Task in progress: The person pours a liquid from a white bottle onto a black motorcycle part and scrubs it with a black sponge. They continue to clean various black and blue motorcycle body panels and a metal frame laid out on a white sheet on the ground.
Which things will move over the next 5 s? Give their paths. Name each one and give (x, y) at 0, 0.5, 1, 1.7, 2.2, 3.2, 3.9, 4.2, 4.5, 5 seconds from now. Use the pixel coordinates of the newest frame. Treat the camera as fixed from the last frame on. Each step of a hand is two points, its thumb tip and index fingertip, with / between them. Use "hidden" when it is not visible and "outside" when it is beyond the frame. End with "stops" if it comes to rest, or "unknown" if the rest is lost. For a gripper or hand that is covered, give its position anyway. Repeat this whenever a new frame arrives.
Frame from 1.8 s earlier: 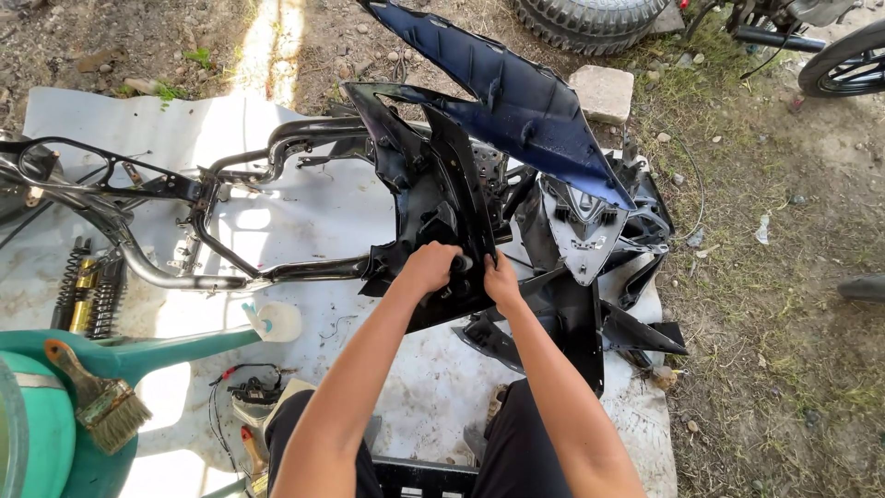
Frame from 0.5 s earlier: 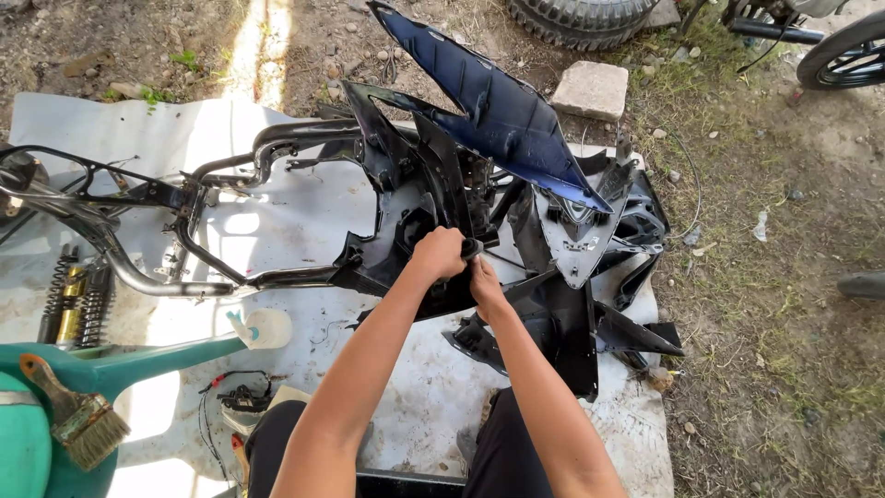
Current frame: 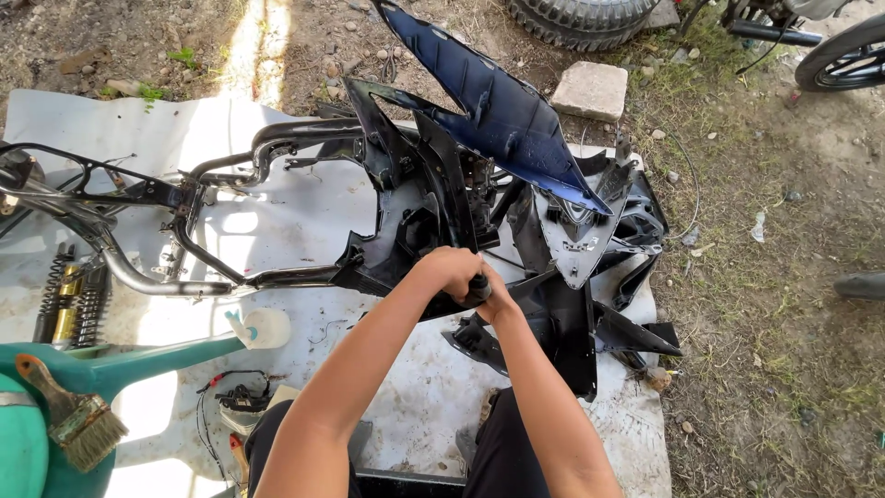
black and blue motorcycle fairing panel: (448, 169) (452, 170) (451, 162) (427, 157) (392, 147) (236, 229) (248, 191) (237, 209) (247, 241) (231, 239)
black cleaning sponge cloth: (476, 289) (457, 266) (440, 250) (371, 258) (340, 262) (225, 350) (251, 301) (256, 318) (275, 351) (242, 338)
left hand: (457, 299)/(467, 280) (440, 266)/(450, 260) (430, 255)/(436, 243) (362, 273)/(362, 264) (341, 271)/(335, 255) (229, 350)/(214, 342) (254, 320)/(247, 311) (241, 301)/(231, 299) (260, 325)/(252, 319) (229, 323)/(223, 321)
right hand: (481, 258)/(468, 255) (482, 253)/(470, 251) (455, 258)/(460, 258) (449, 265)/(463, 249) (431, 261)/(442, 247) (307, 292)/(306, 273) (314, 280)/(321, 256) (315, 285)/(318, 259) (328, 280)/(326, 260) (318, 276)/(314, 262)

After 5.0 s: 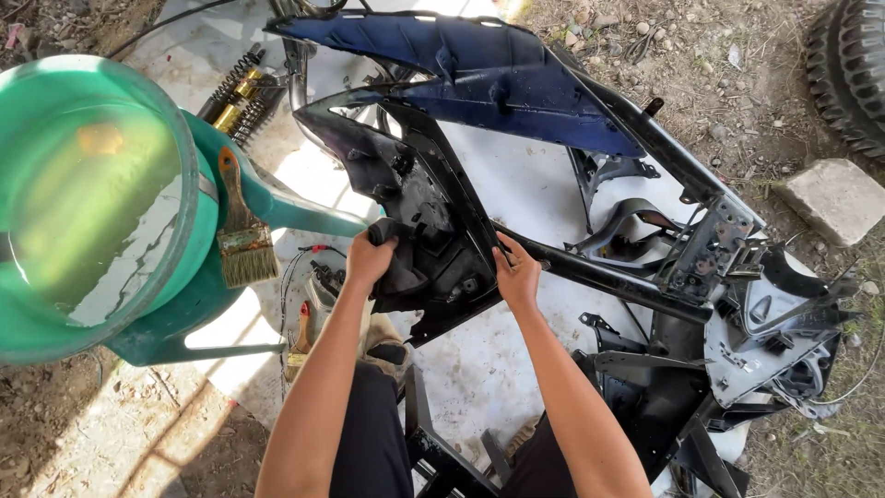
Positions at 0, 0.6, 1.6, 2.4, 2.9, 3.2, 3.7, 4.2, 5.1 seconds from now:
black and blue motorcycle fairing panel: (442, 163) (502, 166) (693, 226) (662, 251) (661, 286) (681, 267) (707, 252) (691, 243) (708, 232)
black cleaning sponge cloth: (396, 257) (430, 259) (580, 289) (579, 324) (614, 382) (602, 344) (624, 240) (591, 228) hidden
left hand: (395, 238)/(386, 230) (436, 241)/(421, 231) (595, 275)/(587, 256) (586, 310)/(579, 298) (619, 367)/(612, 355) (611, 321)/(597, 301) (641, 219)/(628, 202) (601, 212)/(596, 196) (658, 307)/(678, 290)
right hand: (495, 248)/(499, 232) (538, 270)/(545, 253) (667, 351)/(676, 340) (682, 354)/(681, 348) (715, 398)/(721, 396) (680, 397)/(694, 394) (582, 342)/(590, 339) (591, 330)/(586, 318) (583, 331)/(591, 315)

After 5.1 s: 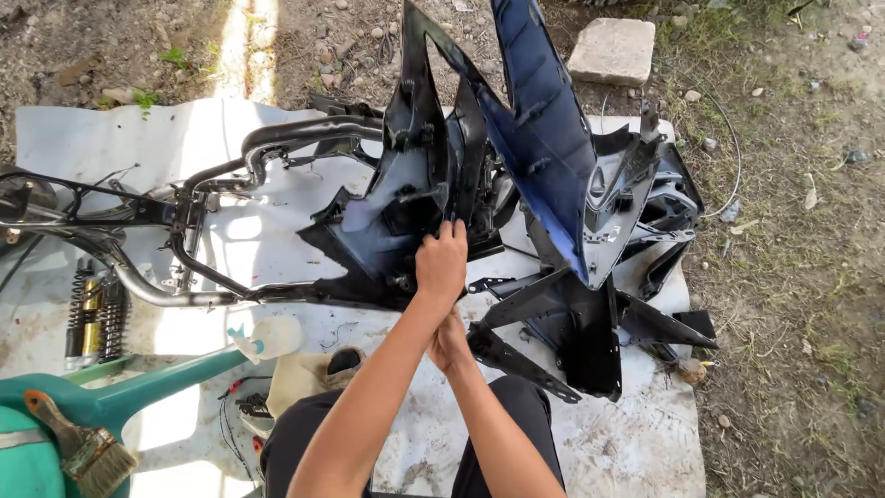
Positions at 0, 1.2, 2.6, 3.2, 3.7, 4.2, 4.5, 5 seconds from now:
black and blue motorcycle fairing panel: (463, 159) (460, 173) (462, 170) (464, 163) (475, 150) (481, 157) stops
black cleaning sponge cloth: hidden (422, 234) (429, 235) (444, 214) (467, 136) (472, 189) (480, 154) (480, 149)
left hand: (453, 249)/(456, 225) (431, 259)/(433, 236) (429, 251)/(426, 249) (456, 216)/(454, 209) (479, 160)/(477, 162) (469, 181)/(468, 166) (480, 134)/(476, 121) (470, 135)/(477, 121)
right hand: (435, 305)/(435, 287) (453, 197)/(506, 175) (461, 204)/(503, 177) (459, 203)/(499, 183) (471, 203)/(502, 180) (458, 207)/(502, 184) stops

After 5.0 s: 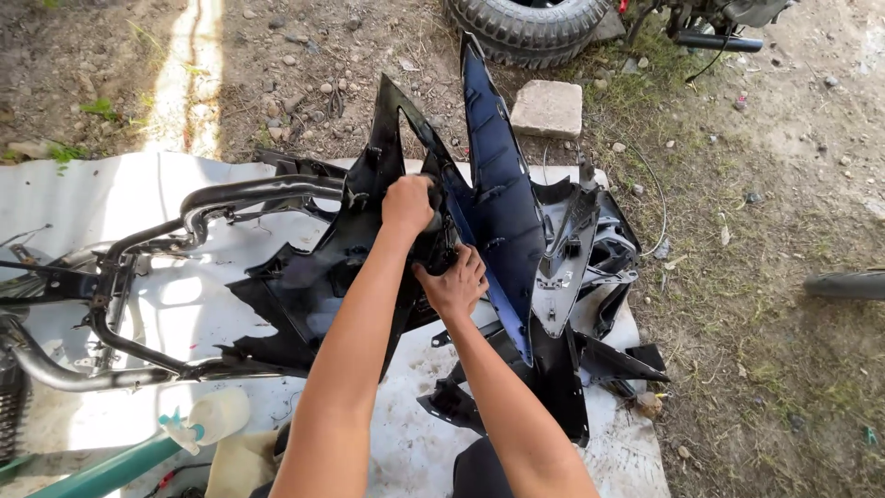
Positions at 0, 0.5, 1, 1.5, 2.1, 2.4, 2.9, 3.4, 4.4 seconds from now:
black and blue motorcycle fairing panel: (436, 221) (433, 223) (429, 222) (424, 229) (427, 226) (420, 227) (424, 225) (426, 224) (419, 233)
black cleaning sponge cloth: (433, 210) (433, 216) (424, 251) (382, 255) (352, 255) (366, 238) (390, 242) (372, 159) (345, 240)
left hand: (423, 197)/(429, 183) (427, 206)/(432, 192) (412, 233)/(413, 219) (382, 233)/(382, 234) (337, 235)/(343, 228) (353, 231)/(357, 230) (388, 235)/(392, 221) (387, 179)/(390, 172) (339, 234)/(320, 214)

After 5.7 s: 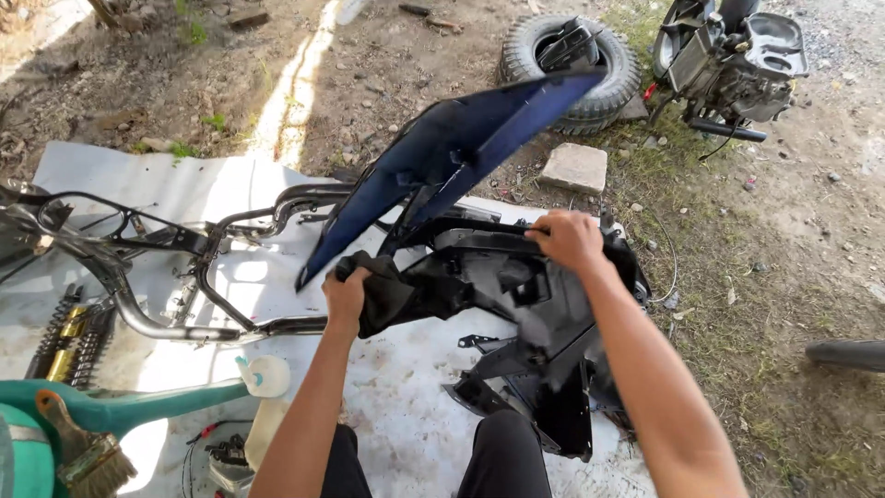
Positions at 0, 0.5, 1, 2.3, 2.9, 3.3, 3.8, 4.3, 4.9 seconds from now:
black and blue motorcycle fairing panel: (463, 238) (482, 272) (493, 255) (534, 215) (532, 223) (534, 220) (522, 217) (515, 213) (513, 222)
black cleaning sponge cloth: (379, 288) (435, 341) (459, 340) (524, 232) (512, 279) (496, 243) (501, 282) (514, 270) (507, 282)
left hand: (362, 269)/(361, 269) (431, 317)/(435, 313) (453, 320)/(458, 315) (512, 237)/(516, 215) (506, 280)/(505, 259) (502, 248)/(492, 231) (495, 286)/(502, 264) (510, 271)/(514, 253) (495, 290)/(491, 288)
right hand: (526, 235)/(535, 229) (523, 233)/(531, 226) (517, 256)/(550, 222) (560, 254)/(551, 257) (563, 258)/(550, 260) (557, 257)/(544, 275) (555, 253)/(546, 255) (551, 252)/(541, 253) (547, 259)/(543, 262)

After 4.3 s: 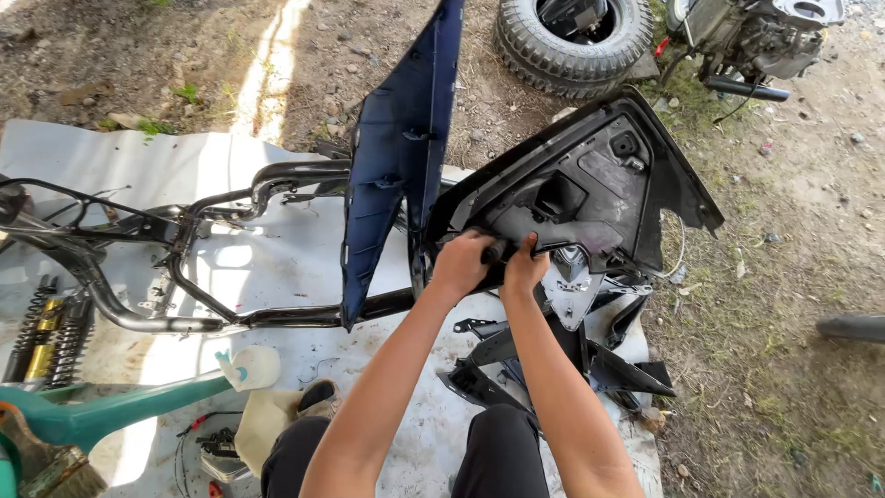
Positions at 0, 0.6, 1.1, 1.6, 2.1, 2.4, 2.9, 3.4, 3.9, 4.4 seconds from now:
black and blue motorcycle fairing panel: (495, 191) (495, 199) (479, 205) (476, 212) (475, 209) (475, 212) (469, 214) stops
black cleaning sponge cloth: (491, 255) (485, 267) (479, 280) (440, 291) (453, 259) (440, 294) (441, 284) (417, 344) (411, 314) (403, 295)
left hand: (487, 256)/(491, 236) (472, 275)/(469, 273) (469, 285)/(477, 259) (434, 297)/(436, 286) (442, 266)/(452, 248) (438, 295)/(441, 283) (434, 289)/(437, 275) (414, 345)/(420, 332) (410, 317)/(405, 299) (404, 303)/(403, 280)
right hand: (534, 233)/(524, 233) (530, 240)/(527, 242) (518, 243)/(510, 256) (513, 246)/(507, 261) (510, 247)/(507, 254) (508, 249)/(507, 252) (502, 253)/(499, 259) stops

